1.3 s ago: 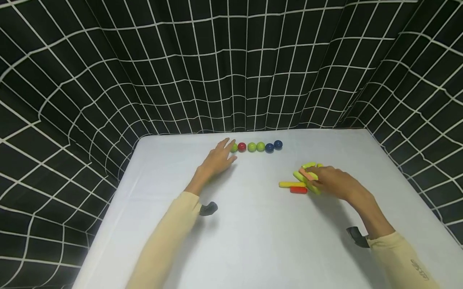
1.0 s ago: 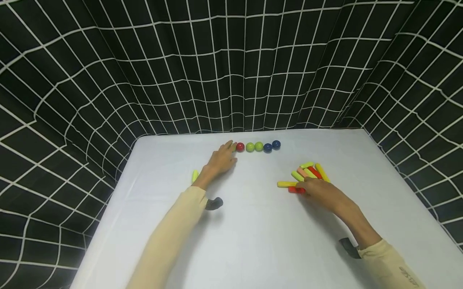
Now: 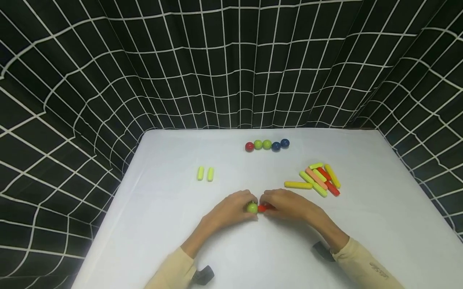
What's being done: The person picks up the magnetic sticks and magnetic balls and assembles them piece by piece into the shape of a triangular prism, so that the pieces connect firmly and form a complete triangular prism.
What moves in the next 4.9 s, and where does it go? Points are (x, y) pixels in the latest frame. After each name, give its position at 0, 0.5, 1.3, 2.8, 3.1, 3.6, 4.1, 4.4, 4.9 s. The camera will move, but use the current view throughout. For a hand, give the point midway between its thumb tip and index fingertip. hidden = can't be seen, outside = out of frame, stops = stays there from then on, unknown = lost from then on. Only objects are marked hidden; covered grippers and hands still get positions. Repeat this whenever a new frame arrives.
green magnetic ball: (252, 208) (253, 209) (252, 204) (250, 195) stops
blue magnetic ball: (285, 144) (285, 144) (285, 143) (277, 196) stops
short red magnetic stick: (264, 209) (266, 211) (266, 206) (263, 196) stops
short lime magnetic stick: (320, 190) (320, 190) (320, 190) (320, 190) (320, 190) (319, 187) (317, 189) (305, 185) (284, 176)
left hand: (262, 211) (266, 213) (268, 208) (262, 198) stops
right hand: (268, 210) (273, 215) (289, 144) (282, 194) (315, 180) (323, 189) (324, 194) (323, 193) (286, 177)

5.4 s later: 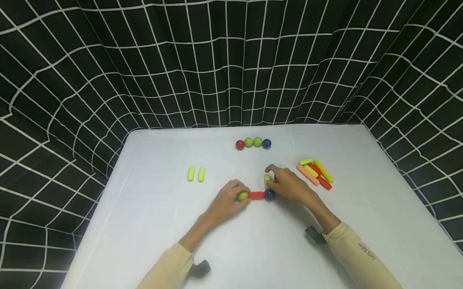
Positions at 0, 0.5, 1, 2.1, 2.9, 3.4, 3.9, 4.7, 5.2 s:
blue magnetic ball: (267, 144) (266, 144) (266, 166) (266, 170) (266, 170) (266, 170) (253, 173) stops
short lime magnetic stick: (201, 174) (201, 174) (201, 174) (201, 174) (227, 182) (244, 181) stops
left hand: (254, 197) (255, 197) (254, 196) (255, 196) (234, 181) (253, 183) (249, 181) (251, 196) (251, 196)
right hand: (271, 177) (270, 146) (264, 169) (273, 189) (269, 197) (269, 192) (265, 193) (269, 193) (269, 191)

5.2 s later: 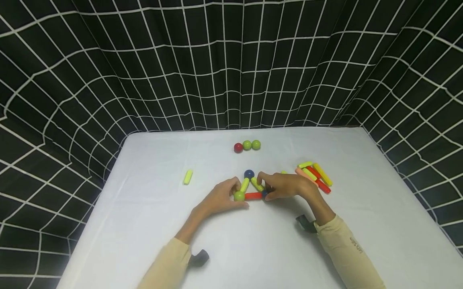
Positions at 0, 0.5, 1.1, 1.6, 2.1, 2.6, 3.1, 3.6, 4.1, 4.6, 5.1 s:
short lime magnetic stick: (284, 172) (284, 172) (285, 175) (263, 171) (241, 190) stops
short red magnetic stick: (314, 172) (314, 172) (314, 172) (314, 172) (314, 172) (314, 172) (313, 170) (313, 168) (314, 169) (270, 187) (270, 187)
right hand: (267, 194) (294, 168) (285, 176) (266, 173) (245, 195) (262, 178) (316, 177) (325, 184) (311, 177) (275, 188) (272, 196)

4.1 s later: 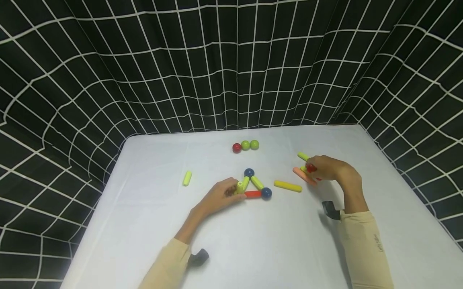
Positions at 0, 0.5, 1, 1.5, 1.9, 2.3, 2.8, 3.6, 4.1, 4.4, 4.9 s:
green magnetic ball: (255, 144) (255, 144) (255, 144) (255, 144) (255, 145) (263, 156) (267, 166) (267, 181) stops
short red magnetic stick: (311, 167) (268, 185) (268, 186) stops
left hand: (246, 196) (245, 195) (245, 195) (245, 195) (246, 196) (245, 196) (245, 196) (244, 197) (245, 197) (246, 195) (239, 150)
right hand: (309, 176) (273, 187) (270, 195) (275, 173) (261, 149) (266, 159) (269, 169) (269, 190) (269, 193) stops

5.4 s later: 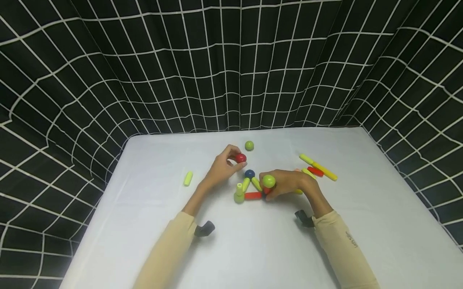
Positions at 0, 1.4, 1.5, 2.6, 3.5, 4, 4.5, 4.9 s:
red magnetic ball: (241, 158) (236, 178) (238, 178) (239, 178) (241, 181) (240, 179) (238, 173) (237, 173)
green magnetic ball: (268, 181) (267, 181) (267, 181) (262, 171) stops
short lime magnetic stick: (308, 173) (308, 173) hidden hidden (253, 180) (251, 172) stops
short red magnetic stick: (267, 190) (265, 190) (266, 190) (260, 180) stops
long yellow magnetic stick: (298, 191) (298, 191) (298, 191) (298, 191) (298, 191) (298, 191) (278, 186) (249, 182)
left hand: (248, 160) (245, 181) (247, 182) (248, 190) (248, 192) (247, 190) (244, 187) (243, 186)

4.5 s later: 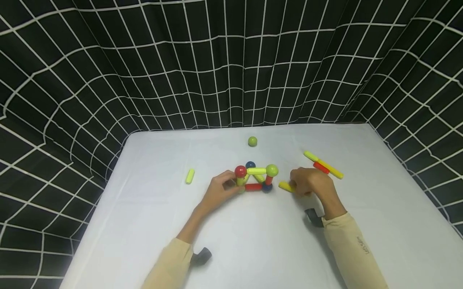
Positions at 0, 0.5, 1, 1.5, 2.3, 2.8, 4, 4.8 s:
green magnetic ball: (240, 189) (240, 189) (240, 189) (240, 189) (255, 184) (265, 181) (268, 178) (268, 178)
red magnetic ball: (241, 171) (240, 171) (240, 172) (240, 172) (262, 161) (268, 168) (272, 164) (272, 164)
green magnetic ball: (272, 170) (272, 170) (272, 170) (272, 170) (246, 185) (238, 174) (242, 164) (242, 164)
blue magnetic ball: (267, 187) hidden hidden hidden (240, 194) (231, 182) hidden hidden
blue magnetic ball: (250, 165) (250, 165) (250, 165) (250, 165) (253, 195) (254, 207) (257, 201) (257, 201)
short lime magnetic stick: (259, 178) hidden hidden hidden hidden (245, 195) (248, 189) (248, 189)
short lime magnetic stick: (240, 181) (240, 181) (240, 181) (240, 182) (260, 176) (265, 177) (269, 173) (269, 173)
short lime magnetic stick: (246, 178) hidden hidden hidden hidden (260, 194) (263, 188) (263, 188)
short red magnetic stick: (268, 180) (268, 180) (268, 180) (268, 180) (244, 195) (237, 184) (241, 176) (239, 177)
short red magnetic stick: (321, 168) (321, 168) (321, 168) (321, 168) (321, 168) (321, 168) (321, 168) (310, 169)
long yellow magnetic stick: (287, 187) (257, 183) (251, 180) (252, 178) (251, 178) (250, 178) (256, 171) (256, 171)
left hand: (247, 185) (247, 185) (247, 185) (248, 185) (253, 190) (249, 182) (253, 176) (253, 176)
right hand: (303, 193) (268, 194) (266, 187) (265, 190) (261, 204) (268, 183) (323, 160) (316, 175)

